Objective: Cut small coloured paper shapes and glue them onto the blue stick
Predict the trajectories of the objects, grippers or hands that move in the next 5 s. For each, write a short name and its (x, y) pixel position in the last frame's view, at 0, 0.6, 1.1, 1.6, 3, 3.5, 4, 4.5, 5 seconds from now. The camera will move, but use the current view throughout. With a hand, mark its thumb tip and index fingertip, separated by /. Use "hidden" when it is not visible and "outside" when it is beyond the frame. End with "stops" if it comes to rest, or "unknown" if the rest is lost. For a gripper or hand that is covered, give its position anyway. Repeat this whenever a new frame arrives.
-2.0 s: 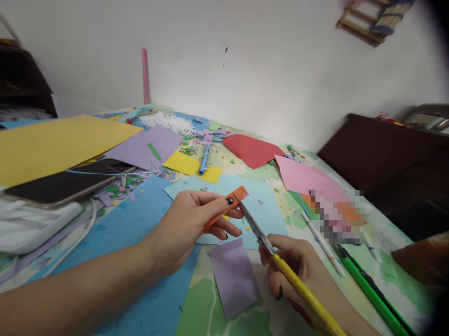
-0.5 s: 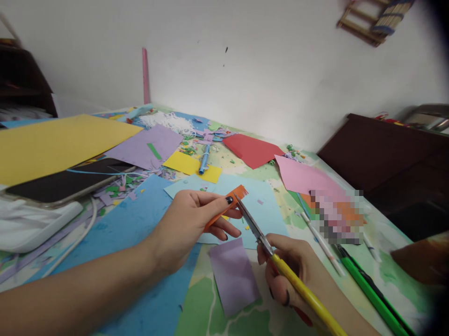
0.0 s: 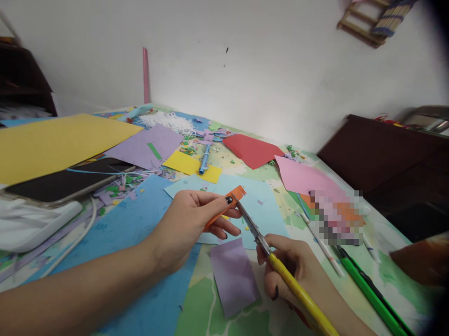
right hand: (255, 284)/(264, 272) (269, 297)/(266, 271) (254, 287)/(269, 271) (268, 291)/(266, 273) (255, 292)/(269, 273) (252, 283)/(267, 273) (262, 287)/(266, 269) (264, 288)/(265, 270) (253, 284)/(267, 272)

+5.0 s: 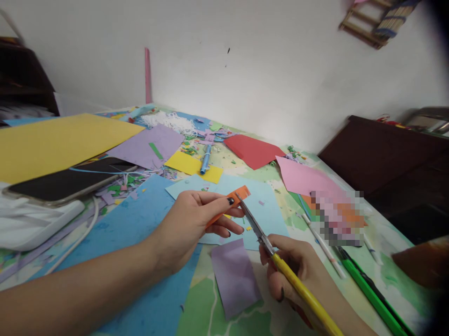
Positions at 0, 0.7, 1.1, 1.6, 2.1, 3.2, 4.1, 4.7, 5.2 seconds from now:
scissors with yellow and red handles: (277, 260) (279, 261) (278, 261) (277, 261) (277, 262) (295, 268) (289, 265) (285, 265) (281, 266)
right hand: (255, 284)/(268, 273) (264, 294)/(265, 272) (276, 290)/(264, 269) (253, 289)/(269, 275) (256, 283)/(267, 273) (279, 301)/(276, 275) (295, 298)/(272, 275) (272, 297)/(271, 276) (260, 292)/(270, 278)

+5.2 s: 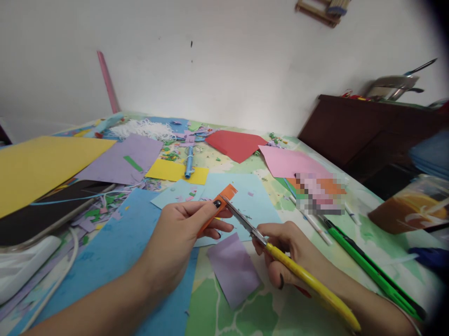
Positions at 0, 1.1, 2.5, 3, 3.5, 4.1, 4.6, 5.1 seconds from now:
right hand: (255, 279)/(264, 264) (262, 287)/(266, 262) (264, 289)/(266, 263) (257, 284)/(264, 264) (247, 283)/(267, 264) (252, 279)/(265, 266) (255, 284)/(265, 265) (254, 285)/(264, 266)

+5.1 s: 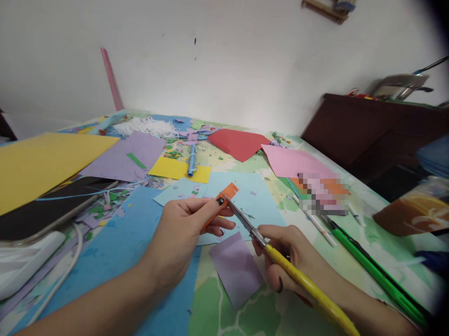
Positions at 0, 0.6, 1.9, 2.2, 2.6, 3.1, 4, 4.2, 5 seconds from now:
scissors with yellow and red handles: (271, 251) (272, 252) (270, 252) (272, 252) (271, 252) (270, 253) (278, 247) (285, 236) (300, 212)
orange paper strip: (222, 203) (222, 202) (222, 202) (222, 202) (221, 202) (222, 201) (216, 192) (210, 181) (271, 213)
left hand: (227, 199)/(233, 207) (225, 199)/(232, 207) (224, 198)/(233, 208) (225, 198)/(233, 208) (225, 198)/(233, 207) (225, 198)/(234, 207) (220, 189)/(226, 196) (212, 181)/(216, 185) (267, 221)/(270, 232)
right hand: (258, 285)/(268, 266) (270, 285)/(268, 266) (253, 279)/(269, 265) (270, 283)/(267, 267) (263, 282)/(271, 271) (252, 282)/(270, 266) (270, 276)/(266, 262) (277, 259)/(267, 246) (282, 221)/(278, 201)

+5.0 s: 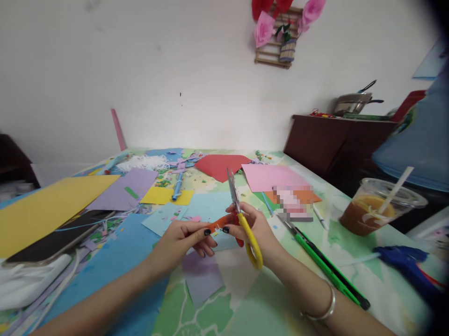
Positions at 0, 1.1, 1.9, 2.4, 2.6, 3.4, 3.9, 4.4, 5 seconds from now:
scissors with yellow and red handles: (242, 219) (250, 212) (250, 210) (246, 214) (242, 212) (256, 224) (263, 250) (255, 255) (253, 254)
orange paper strip: (220, 223) (224, 231) (218, 234) (204, 217) (195, 209) (190, 205) (193, 222) (195, 227) (195, 229)
left hand: (215, 229)/(220, 238) (221, 227)/(228, 226) (216, 228)/(218, 231) (203, 212)/(203, 218) (198, 204)/(196, 206) (190, 203)/(188, 201) (197, 213)/(193, 217) (200, 219)/(194, 223) (200, 222)/(194, 227)
right hand: (224, 228)/(229, 213) (236, 226)/(236, 213) (236, 220)/(237, 209) (234, 221)/(232, 208) (232, 214)/(232, 216) (245, 246)/(245, 229) (259, 282)/(262, 260) (250, 285)/(253, 264) (245, 287)/(254, 264)

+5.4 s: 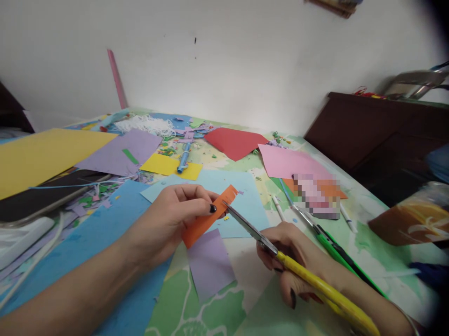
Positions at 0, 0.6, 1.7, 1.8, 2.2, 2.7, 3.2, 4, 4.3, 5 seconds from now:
right hand: (272, 303)/(283, 271) (272, 307)/(283, 271) (271, 301)/(283, 270) (270, 299)/(284, 269) (274, 302)/(283, 269) (268, 303)/(284, 270) (269, 303)/(284, 268) (266, 306)/(281, 267) (262, 308)/(278, 266) (267, 301)/(281, 266)

